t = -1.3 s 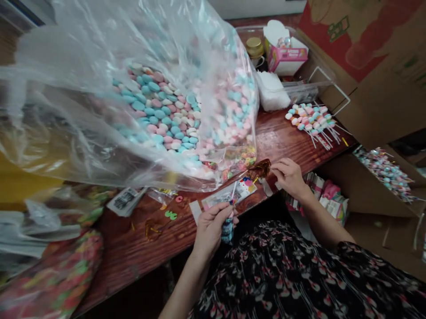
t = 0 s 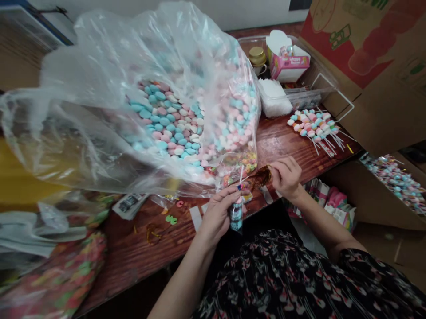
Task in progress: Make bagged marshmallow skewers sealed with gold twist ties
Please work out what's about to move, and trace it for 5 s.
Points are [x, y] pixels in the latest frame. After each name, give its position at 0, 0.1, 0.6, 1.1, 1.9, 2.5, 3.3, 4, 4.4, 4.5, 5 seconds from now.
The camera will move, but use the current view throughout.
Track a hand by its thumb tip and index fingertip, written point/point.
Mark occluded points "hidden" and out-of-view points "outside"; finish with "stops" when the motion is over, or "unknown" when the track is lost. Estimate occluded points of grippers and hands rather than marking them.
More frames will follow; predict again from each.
bagged blue and pink marshmallow skewer: [237, 211] [243, 209] [237, 219] [241, 216] [242, 210] [235, 249] [243, 209] [242, 205] [219, 229] [198, 251] hidden
gold twist tie: [260, 169] [257, 177] [248, 194] [242, 195] [248, 201] [257, 226] hidden hidden hidden hidden hidden
left hand: [244, 195]/[241, 193] [246, 192]/[244, 190] [245, 205]/[245, 206] [244, 199]/[246, 201] [247, 203]/[247, 211] [257, 245]/[256, 246] [255, 233]/[253, 238] [251, 207]/[251, 186] [223, 230]/[220, 218] [198, 251]/[196, 242] [167, 294]/[168, 284]
right hand: [272, 169]/[269, 169] [267, 178]/[263, 178] [254, 193]/[250, 196] [254, 199]/[243, 200] [249, 205]/[251, 207] [267, 242]/[259, 247] [256, 195]/[254, 203] [253, 206]/[251, 211] [226, 246]/[234, 243] [222, 243]/[223, 243] [258, 193]/[258, 195]

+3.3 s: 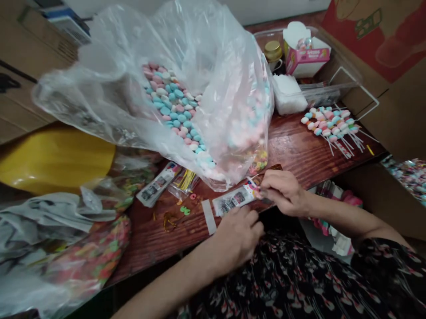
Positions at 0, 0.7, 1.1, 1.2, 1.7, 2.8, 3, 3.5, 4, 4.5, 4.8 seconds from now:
bagged blue and pink marshmallow skewer: [252, 206] [251, 202] [228, 223] [208, 242] hidden hidden hidden hidden hidden hidden hidden
pink and white marshmallow skewer: hidden hidden hidden hidden hidden [317, 131] [309, 147] [278, 174] [274, 185] [270, 197] [267, 195]
left hand: [263, 231]/[261, 235] [260, 204]/[260, 184] [231, 225]/[229, 213] [208, 242]/[206, 233] [179, 276]/[180, 268] [240, 194]/[241, 194] [240, 197]/[242, 196] [239, 199]/[242, 198] [236, 200]/[239, 200] [234, 198]/[234, 199] [235, 199]/[234, 200]
right hand: [266, 194]/[264, 201] [263, 204]/[260, 208] [235, 240]/[242, 238] [231, 237]/[232, 236] [267, 191]/[267, 193] [333, 143]/[329, 144] [325, 161]/[321, 160] [300, 182]/[296, 182] [297, 189]/[293, 192] [293, 198]/[290, 200] [291, 198]/[286, 199]

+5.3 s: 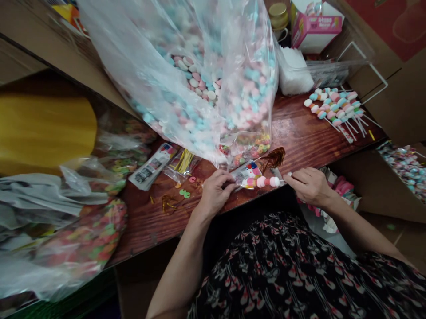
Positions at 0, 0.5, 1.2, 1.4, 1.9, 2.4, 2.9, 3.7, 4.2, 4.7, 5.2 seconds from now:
pink and white marshmallow skewer: [262, 183] [252, 181] [253, 182] [252, 182] [252, 177] [254, 182] [247, 180] [240, 209] [244, 200] [236, 175] [238, 176]
small clear printed bag: [244, 177] [243, 177] [248, 178] [248, 177] [246, 179] [252, 181] [249, 176] [240, 209] [244, 200] [239, 173] [241, 172]
left hand: [238, 184]/[237, 184] [243, 187]/[244, 176] [251, 186]/[249, 184] [255, 185]/[252, 185] [239, 187]/[244, 183] [265, 186]/[265, 176] [248, 173]/[249, 172] [253, 191]/[248, 201] [253, 194]/[254, 197] [242, 177]/[243, 184] [243, 177]/[246, 179]
right hand: [293, 181]/[282, 180] [280, 180]/[272, 179] [272, 183]/[272, 185] [267, 183]/[266, 185] [272, 175]/[266, 175] [264, 174]/[261, 177] [259, 169]/[256, 159] [257, 192]/[248, 190] [270, 179]/[270, 183] [263, 159]/[262, 162] [276, 148]/[273, 151]

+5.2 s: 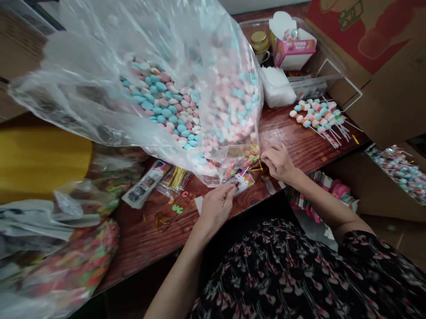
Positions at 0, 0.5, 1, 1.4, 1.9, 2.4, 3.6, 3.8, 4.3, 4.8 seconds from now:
pink and white marshmallow skewer: [230, 188] [237, 187] [234, 191] [241, 211] [239, 231] [242, 211] [216, 205] [214, 226] outside hidden
small clear printed bag: [232, 184] [237, 187] [234, 191] [241, 211] [239, 231] [242, 211] [216, 205] [214, 226] outside hidden
gold twist tie: [257, 168] [244, 179] [244, 185] [251, 192] [258, 210] [252, 217] hidden hidden outside hidden
left hand: [234, 189]/[238, 190] [243, 185]/[246, 191] [240, 184]/[241, 195] [251, 191]/[251, 202] [260, 225]/[257, 231] [247, 222]/[243, 215] [225, 210]/[229, 202] [216, 229]/[224, 219] outside [234, 193]/[236, 192]
right hand: [264, 159]/[262, 162] [249, 183]/[237, 183] [247, 186]/[243, 182] [251, 195]/[255, 196] [267, 224]/[261, 224] [257, 215]/[258, 217] [225, 203]/[226, 205] [215, 221]/[227, 225] [253, 206]/[254, 212] [279, 181]/[274, 182]

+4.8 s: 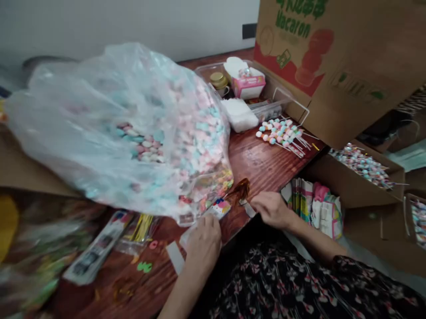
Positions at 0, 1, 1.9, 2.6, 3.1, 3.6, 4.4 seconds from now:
multicolored marshmallow skewer: [272, 139] [266, 151] [228, 209] [229, 213] [217, 219] [219, 221] [223, 239]
small clear printed bag: [213, 215] [215, 217] [213, 220] [214, 218] [215, 218] [217, 218] [218, 234]
left hand: [214, 229]/[216, 226] [212, 229]/[213, 227] [208, 226]/[205, 230] [209, 228]/[207, 232] [211, 229]/[209, 232] [218, 229]/[216, 216] [241, 245]/[228, 241]
right hand: [256, 204]/[252, 206] [284, 160]/[283, 162] [258, 200]/[257, 204] [261, 202]/[256, 205] [248, 197]/[247, 200] [250, 203]/[246, 208] [250, 225]/[249, 222]

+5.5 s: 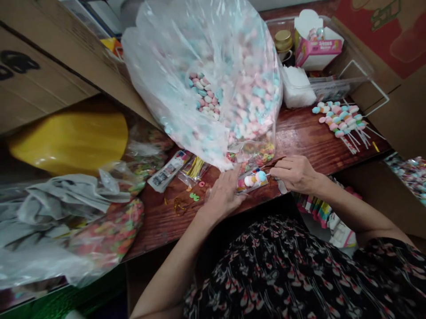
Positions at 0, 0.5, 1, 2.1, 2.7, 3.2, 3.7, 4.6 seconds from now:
multicolored marshmallow skewer: [254, 180] [248, 187] [252, 184] [253, 183] [255, 180] [259, 182] [260, 184] [255, 182]
small clear printed bag: [243, 183] [239, 187] [244, 188] [242, 189] [244, 184] [251, 187] [253, 188] [249, 182]
left hand: [246, 195]/[244, 167] [244, 194]/[245, 191] [250, 193]/[254, 186] [248, 199]/[251, 191] [248, 189]/[246, 188] [258, 197]/[255, 191] [266, 202]/[260, 192] [246, 192]/[250, 174]
right hand: [277, 173]/[273, 177] [271, 186]/[266, 186] [269, 178]/[267, 180] [275, 177]/[271, 177] [281, 175]/[274, 177] [281, 176]/[275, 178] [282, 180]/[276, 181] [272, 183]/[270, 184]

